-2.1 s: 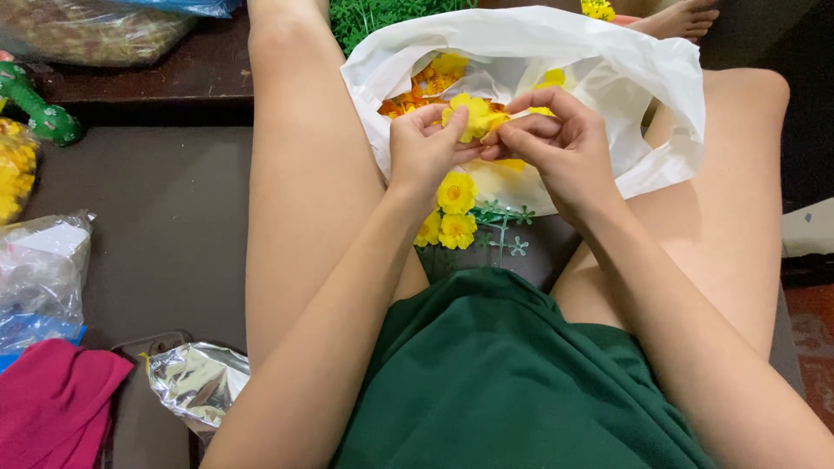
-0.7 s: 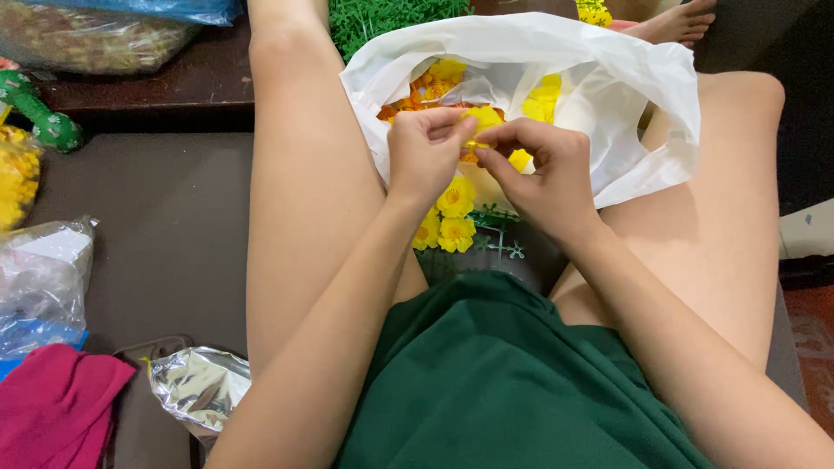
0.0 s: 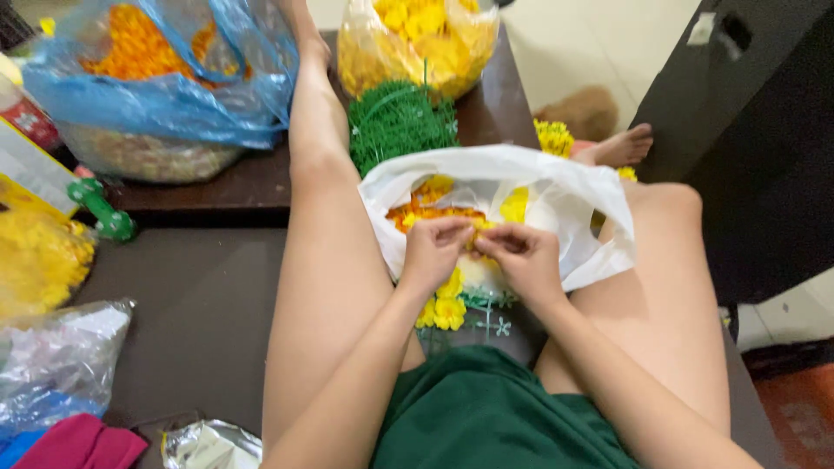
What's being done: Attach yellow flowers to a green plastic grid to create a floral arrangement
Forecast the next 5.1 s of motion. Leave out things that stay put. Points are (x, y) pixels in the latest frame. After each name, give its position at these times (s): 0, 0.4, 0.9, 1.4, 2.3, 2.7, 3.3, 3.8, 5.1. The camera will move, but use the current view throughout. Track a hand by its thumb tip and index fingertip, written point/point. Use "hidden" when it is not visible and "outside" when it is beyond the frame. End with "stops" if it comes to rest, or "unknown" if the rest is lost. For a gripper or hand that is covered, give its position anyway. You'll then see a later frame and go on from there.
green plastic grid with yellow flowers: (469, 314) (469, 314) (469, 314) (469, 314) (469, 314) (469, 314) (469, 314) (466, 321) (452, 307)
yellow fabric flower: (478, 234) (483, 224) (477, 224) (485, 241) (462, 224) (465, 223) (474, 230) (496, 222) (465, 270)
left hand: (474, 230)/(473, 218) (478, 227)/(485, 215) (475, 227)/(478, 210) (475, 249)/(476, 229) (453, 208)/(450, 206) (458, 211)/(459, 210) (461, 217)/(462, 213) (474, 309)/(468, 298) (460, 261)/(463, 256)
right hand: (473, 242)/(480, 233) (479, 230)/(494, 218) (485, 229)/(488, 222) (505, 220)/(506, 211) (461, 238)/(469, 224) (461, 235)/(469, 220) (459, 242)/(469, 218) (488, 231)/(498, 211) (462, 278)/(470, 274)

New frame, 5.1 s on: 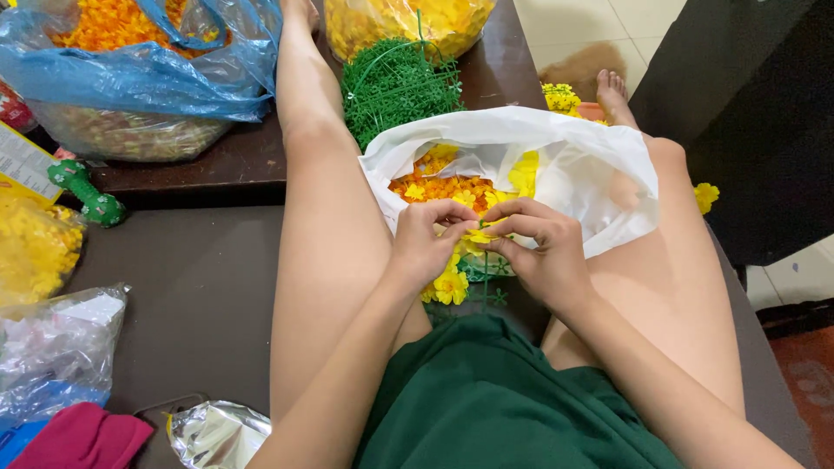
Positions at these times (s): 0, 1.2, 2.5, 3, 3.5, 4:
yellow fabric flower: (480, 233) (484, 237) (486, 256) stops
left hand: (474, 223)/(477, 218) (470, 239)/(478, 226) (445, 176)/(449, 166) (452, 177)/(452, 170) (463, 180)/(465, 174) (468, 179)/(476, 175)
right hand: (478, 242)/(487, 237) (487, 240)/(497, 229) (486, 201)/(492, 193) stops

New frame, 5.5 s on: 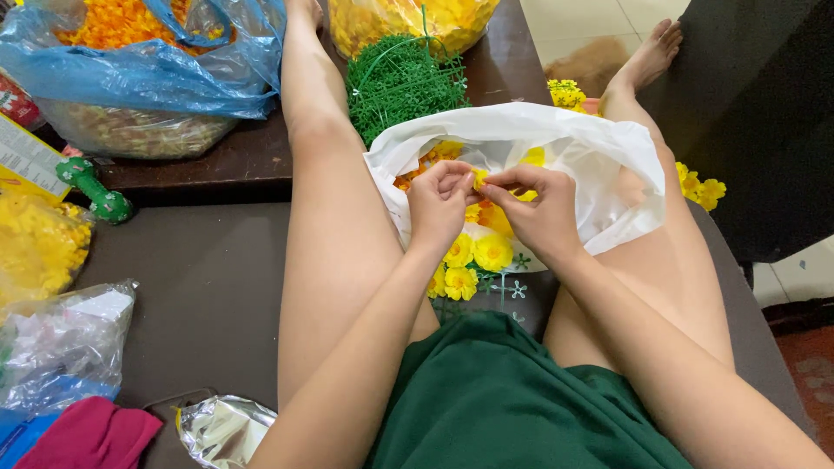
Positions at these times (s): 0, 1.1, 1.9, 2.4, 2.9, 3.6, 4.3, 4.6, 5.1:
yellow fabric flower: (478, 181) (487, 190) (494, 180) (506, 187) (489, 168) (492, 169) (519, 158) (531, 156) (530, 159)
left hand: (472, 174)/(473, 168) (483, 185)/(487, 180) (488, 182)/(490, 175) (458, 161)/(456, 158) (471, 162)/(468, 154) (484, 168)/(488, 155) (485, 175)/(487, 178) (516, 229)/(507, 220) (482, 194)/(462, 172)
right hand: (484, 187)/(485, 177) (492, 194)/(494, 184) (489, 190)/(493, 169) (498, 189)/(501, 178) (491, 184)/(493, 159) (497, 177)/(498, 168) (517, 158)/(520, 147) (523, 155)/(533, 146) (520, 157)/(522, 148)

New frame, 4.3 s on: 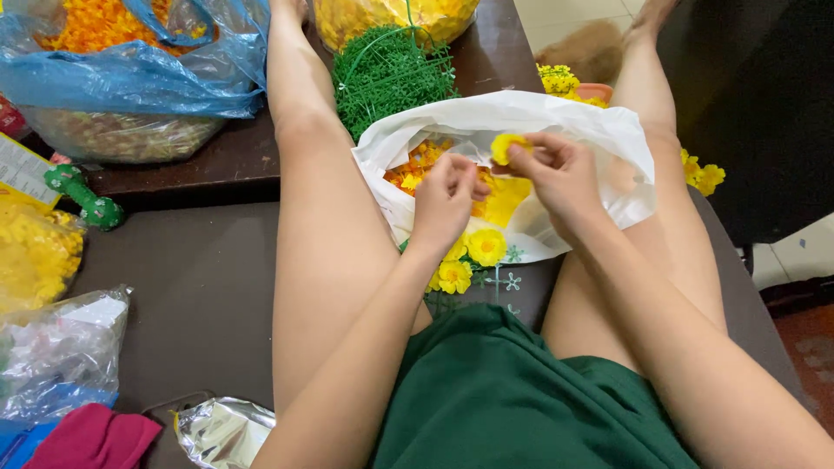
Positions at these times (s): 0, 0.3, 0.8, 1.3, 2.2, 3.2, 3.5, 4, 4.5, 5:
yellow fabric flower: (508, 149) (520, 146) (519, 150) (522, 155) (526, 150) (514, 148) (484, 164) (484, 167) (488, 165) (508, 161)
left hand: (473, 168)/(476, 170) (507, 221)/(498, 213) (472, 186)/(451, 165) (475, 175)/(467, 170) (488, 167)/(474, 150) (457, 154)/(450, 159) (465, 152)/(463, 156) (477, 161)/(475, 155) (485, 163)/(481, 156) (485, 175)/(481, 166)
right hand: (506, 149)/(509, 138) (512, 146)/(521, 136) (508, 148)/(511, 139) (518, 151)/(516, 139) (508, 172)/(529, 138) (491, 175)/(516, 132) (473, 182)/(479, 158) (481, 183)/(489, 167) (488, 172)/(499, 166) (494, 167)/(506, 149)

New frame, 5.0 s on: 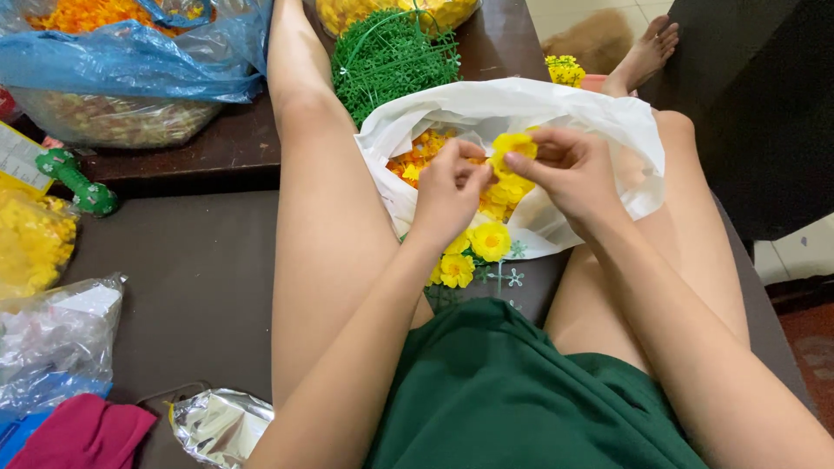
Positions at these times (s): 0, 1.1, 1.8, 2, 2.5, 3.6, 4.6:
yellow fabric flower: (513, 152) (491, 214) (495, 212) (496, 213) (509, 206) (525, 251) (525, 251)
left hand: (490, 167)/(486, 157) (483, 199)/(488, 192) (486, 207)/(494, 195) (486, 209)/(491, 199) (495, 206)/(500, 196) (432, 167)/(428, 159) (448, 156)/(446, 152)
right hand: (500, 158)/(512, 140) (495, 222)/(496, 211) (495, 219)/(504, 211) (498, 221)/(506, 217) (512, 217)/(520, 204) (465, 153)/(464, 146) (469, 163)/(474, 159)

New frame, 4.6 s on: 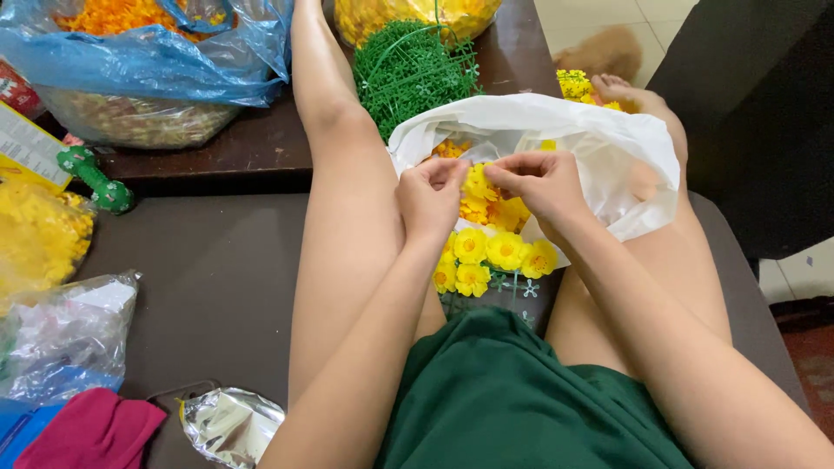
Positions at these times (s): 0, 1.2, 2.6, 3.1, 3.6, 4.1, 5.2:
yellow fabric flower: hidden (484, 177) (554, 169) (552, 173) (506, 166) (512, 167) (576, 164)
left hand: (466, 164)/(463, 160) (478, 170)/(480, 166) (530, 189)/(505, 185) (506, 159)/(506, 162) (496, 162)/(493, 153) (506, 163)/(505, 157) (515, 196)/(522, 184)
right hand: (485, 172)/(490, 168) (494, 179)/(493, 171) (555, 163)/(549, 157) (552, 166)/(561, 146) (505, 194)/(518, 173) (508, 185)/(518, 177) (572, 154)/(577, 150)

